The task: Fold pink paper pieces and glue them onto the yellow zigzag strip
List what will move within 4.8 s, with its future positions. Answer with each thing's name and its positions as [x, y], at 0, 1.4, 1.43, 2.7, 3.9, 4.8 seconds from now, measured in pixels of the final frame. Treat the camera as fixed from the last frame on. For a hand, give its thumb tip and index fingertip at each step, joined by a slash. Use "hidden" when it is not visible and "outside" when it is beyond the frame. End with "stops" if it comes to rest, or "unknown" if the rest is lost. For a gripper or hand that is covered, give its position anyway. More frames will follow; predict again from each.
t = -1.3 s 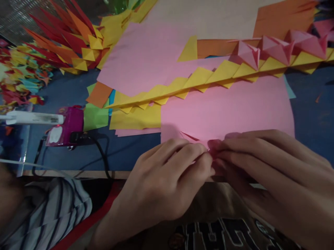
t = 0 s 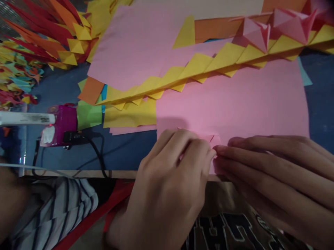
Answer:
folded pink paper piece: [209, 144] [202, 143] stops
left hand: [204, 150]/[209, 158] [199, 169]/[210, 160] [198, 172]/[210, 162] [205, 181]/[207, 152] [205, 182]/[205, 157] [206, 181]/[199, 152]
right hand: [241, 178]/[221, 166] [237, 177]/[220, 167] [238, 178]/[220, 166] [230, 175]/[217, 162] [232, 174]/[219, 159] [227, 171]/[217, 157]

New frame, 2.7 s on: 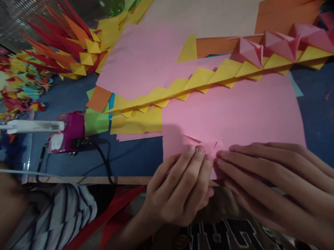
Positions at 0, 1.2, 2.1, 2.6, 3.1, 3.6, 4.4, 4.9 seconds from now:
left hand: [211, 185]/[211, 158] [210, 187]/[210, 162] [211, 186]/[204, 157] [204, 182]/[205, 163] [206, 184]/[209, 162] [198, 180]/[204, 174] [208, 194]/[206, 163] [196, 185]/[209, 176]
right hand: [235, 180]/[221, 167] [236, 178]/[223, 164] [232, 176]/[222, 162] [232, 174]/[218, 168] [234, 176]/[219, 170] [234, 174]/[218, 168] [231, 175]/[219, 166] [230, 175]/[219, 165]

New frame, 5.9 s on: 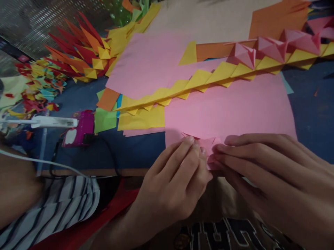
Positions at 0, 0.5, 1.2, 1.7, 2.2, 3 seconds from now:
folded pink paper piece: [206, 146] [206, 145] [208, 146] [213, 145] [212, 147] [206, 147]
left hand: [203, 169]/[206, 155] [203, 161]/[209, 157] [206, 166]/[213, 161] [215, 156]/[215, 161] [212, 155]/[211, 160] [206, 172]/[209, 159]
right hand: [229, 165]/[217, 159] [227, 161]/[222, 155] [250, 184]/[228, 170] [254, 184]/[225, 168] [251, 187]/[228, 167] [234, 191]/[226, 174]

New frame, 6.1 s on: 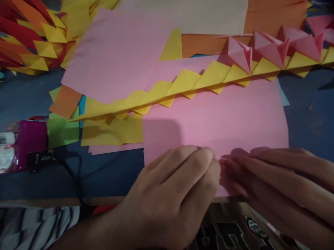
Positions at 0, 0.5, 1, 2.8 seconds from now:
folded pink paper piece: [220, 164] [219, 162] [214, 164] [185, 143]
left hand: [207, 182]/[218, 165] [209, 192]/[222, 168] [208, 189]/[222, 165] [195, 113]/[204, 96]

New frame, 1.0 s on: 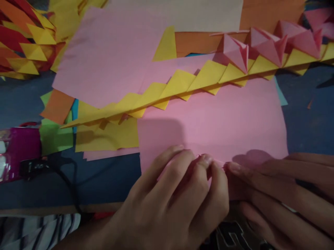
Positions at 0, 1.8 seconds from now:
folded pink paper piece: [213, 165] [182, 146]
left hand: [207, 192]/[220, 167] [191, 115]/[200, 97]

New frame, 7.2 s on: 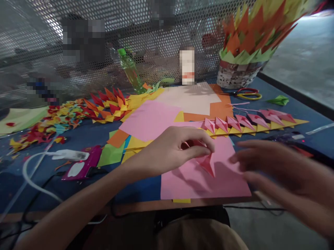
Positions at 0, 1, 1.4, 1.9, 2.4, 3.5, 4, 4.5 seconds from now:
folded pink paper piece: [205, 161] [199, 118] [200, 124] [200, 125] stops
left hand: [209, 152]/[214, 156] [205, 123]/[208, 110] [205, 127]/[208, 120] [205, 130]/[207, 122] [203, 131]/[208, 123] [200, 147]/[203, 136] stops

